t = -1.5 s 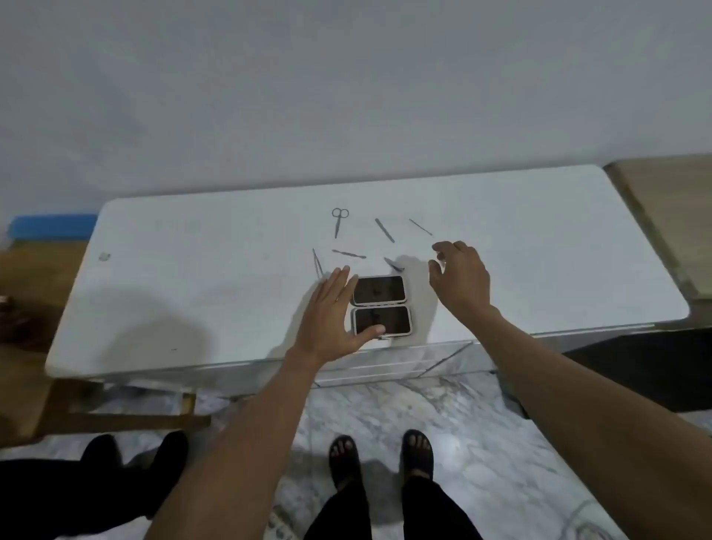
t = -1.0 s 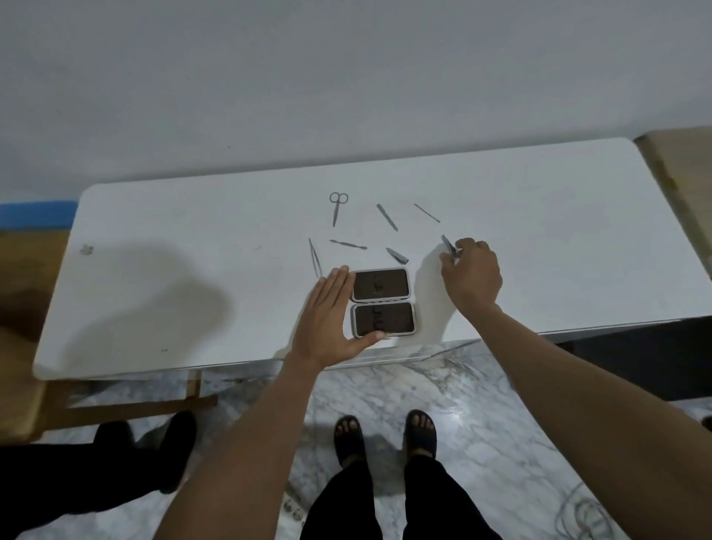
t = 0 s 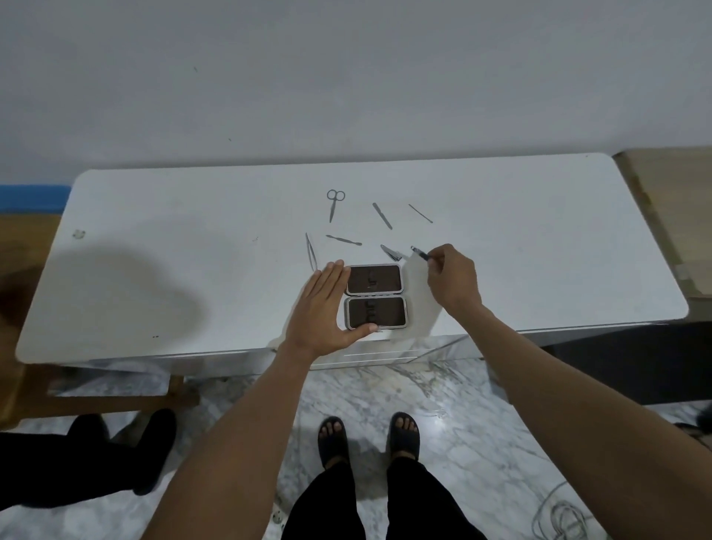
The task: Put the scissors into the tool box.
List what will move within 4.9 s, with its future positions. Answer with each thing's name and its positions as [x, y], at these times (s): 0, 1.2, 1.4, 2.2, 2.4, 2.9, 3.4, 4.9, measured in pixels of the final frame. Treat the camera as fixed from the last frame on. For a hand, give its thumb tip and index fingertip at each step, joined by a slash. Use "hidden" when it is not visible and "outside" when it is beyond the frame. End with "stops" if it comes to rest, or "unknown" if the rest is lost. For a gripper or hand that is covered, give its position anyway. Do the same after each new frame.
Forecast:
large silver nail clipper: [423, 255] [390, 317] [389, 317] [372, 319] stops
small metal scissors: [335, 203] [335, 203] [335, 203] [335, 203] [335, 203] [335, 203] [335, 203] [358, 214]
right hand: [437, 261]/[434, 258] [402, 322]/[389, 312] [394, 321]/[391, 310] [381, 309]/[382, 305] [383, 285]/[383, 281] [394, 245]/[395, 241] [363, 215]/[361, 211] [376, 210]/[370, 210]

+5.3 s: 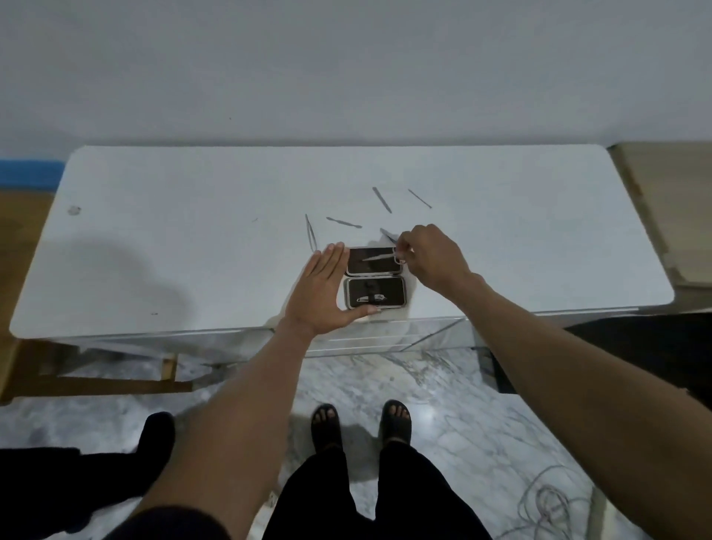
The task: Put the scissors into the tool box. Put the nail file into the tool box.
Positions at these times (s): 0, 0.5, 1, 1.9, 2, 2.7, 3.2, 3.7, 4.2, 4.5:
small metal scissors: [388, 256] [400, 288] [384, 291] stops
small slanted nail clipper: [390, 236] [390, 236] [390, 236] [390, 236] [391, 237] [396, 227] [391, 250] [390, 282] [372, 283] [369, 283]
right hand: [403, 249]/[401, 251] [423, 284]/[415, 281] [398, 285]/[396, 286] [403, 236]/[407, 233] [399, 233]/[404, 231] [394, 228]/[403, 228] [398, 255]/[398, 247] [398, 283]/[396, 277] [385, 287]/[380, 281] [383, 285]/[378, 282]

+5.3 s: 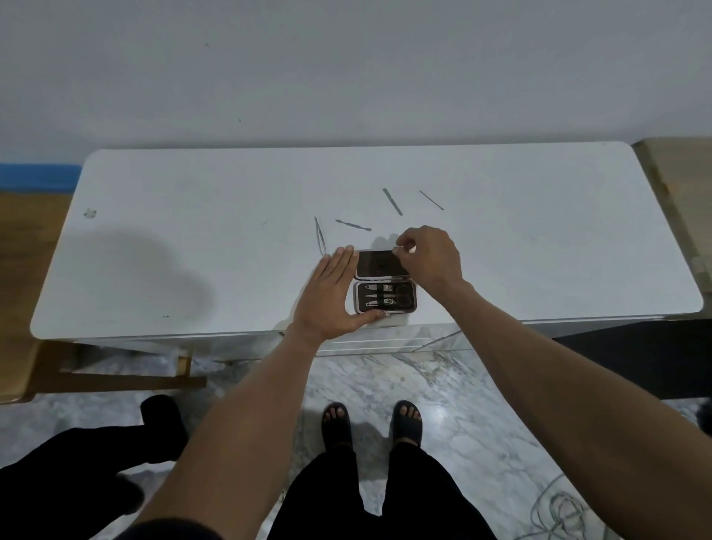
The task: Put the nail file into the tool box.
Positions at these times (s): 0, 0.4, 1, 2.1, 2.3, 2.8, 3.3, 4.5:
flat metal nail file: [393, 202] [393, 202] [392, 201] [392, 238] [402, 266] [400, 275] [396, 266] [397, 270]
right hand: [398, 247]/[399, 245] [378, 229]/[378, 225] [402, 209]/[407, 207] [415, 248]/[420, 260] [422, 269]/[424, 279] [420, 276]/[425, 286] [414, 268]/[421, 280] [423, 269]/[409, 268]

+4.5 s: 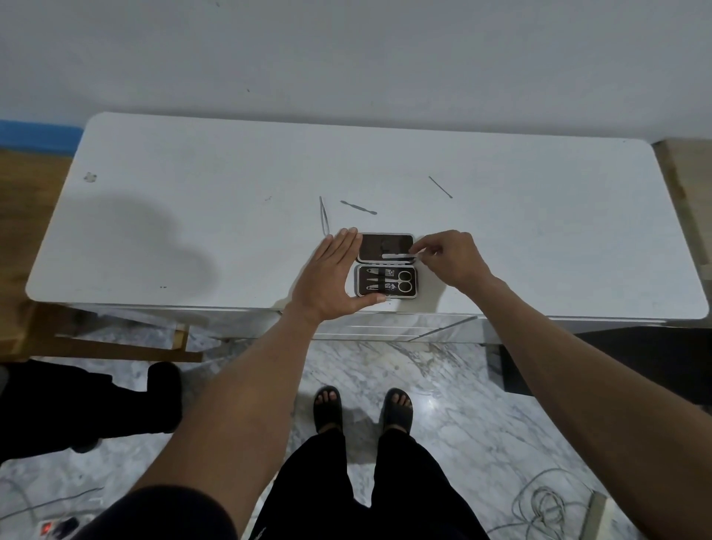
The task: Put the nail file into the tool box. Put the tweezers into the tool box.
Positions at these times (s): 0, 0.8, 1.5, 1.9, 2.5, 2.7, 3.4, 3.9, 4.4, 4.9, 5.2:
flat metal nail file: [400, 256] [392, 258] [405, 257] [407, 256] [407, 257] [401, 254] [383, 255] stops
right hand: [427, 257]/[413, 255] [411, 262]/[410, 255] [426, 259]/[425, 253] [428, 259]/[426, 254] [429, 260]/[424, 255] [423, 257]/[416, 252] [410, 251]/[399, 251] [415, 240]/[405, 238] [438, 205]/[433, 204] [369, 200]/[363, 200] [324, 208]/[331, 214]

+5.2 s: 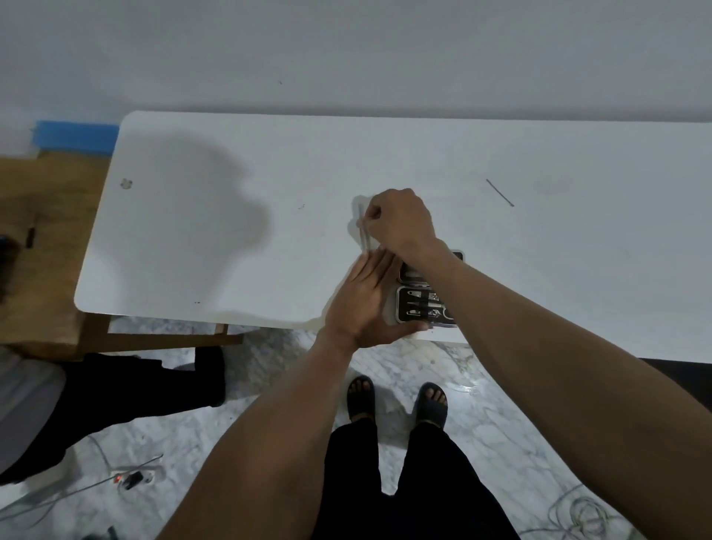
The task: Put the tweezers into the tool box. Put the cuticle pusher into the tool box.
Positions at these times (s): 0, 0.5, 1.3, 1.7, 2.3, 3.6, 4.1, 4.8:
metal tweezers: [364, 227] [362, 214] [458, 261] [455, 270] [435, 269] stops
thin metal ear pick: [500, 193] [500, 193] [500, 193] [500, 193] [500, 193] [501, 195] [500, 192] [465, 220]
right hand: [362, 221]/[369, 226] [373, 219]/[372, 221] [476, 260]/[468, 262] [475, 270]/[468, 269] [448, 267]/[449, 260] [519, 211]/[519, 206] [525, 208]/[520, 206] [488, 230]/[488, 233]

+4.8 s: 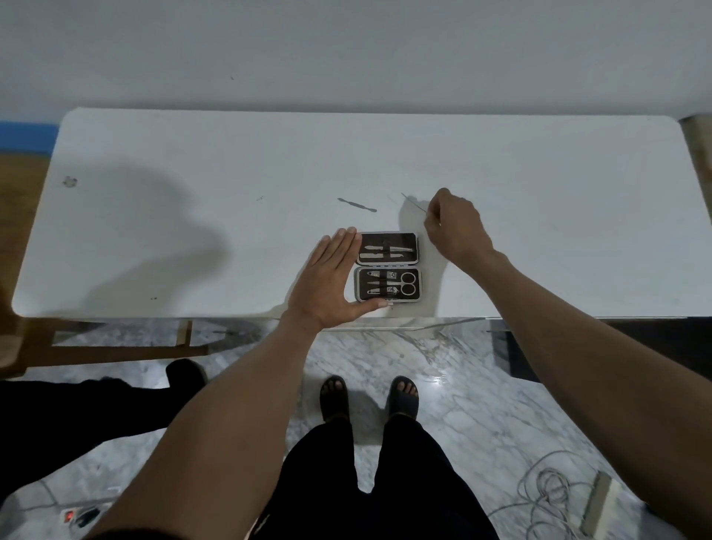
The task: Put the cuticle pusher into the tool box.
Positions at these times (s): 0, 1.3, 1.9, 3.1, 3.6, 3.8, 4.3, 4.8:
thin metal ear pick: [416, 204] [409, 244] [410, 246] [396, 241] [389, 240] stops
right hand: [437, 211]/[437, 214] [436, 244]/[434, 245] [437, 250]/[437, 251] [417, 239]/[414, 237] [411, 234]/[410, 237] [410, 234]/[408, 237] [396, 212]/[393, 214] [377, 203]/[376, 203]

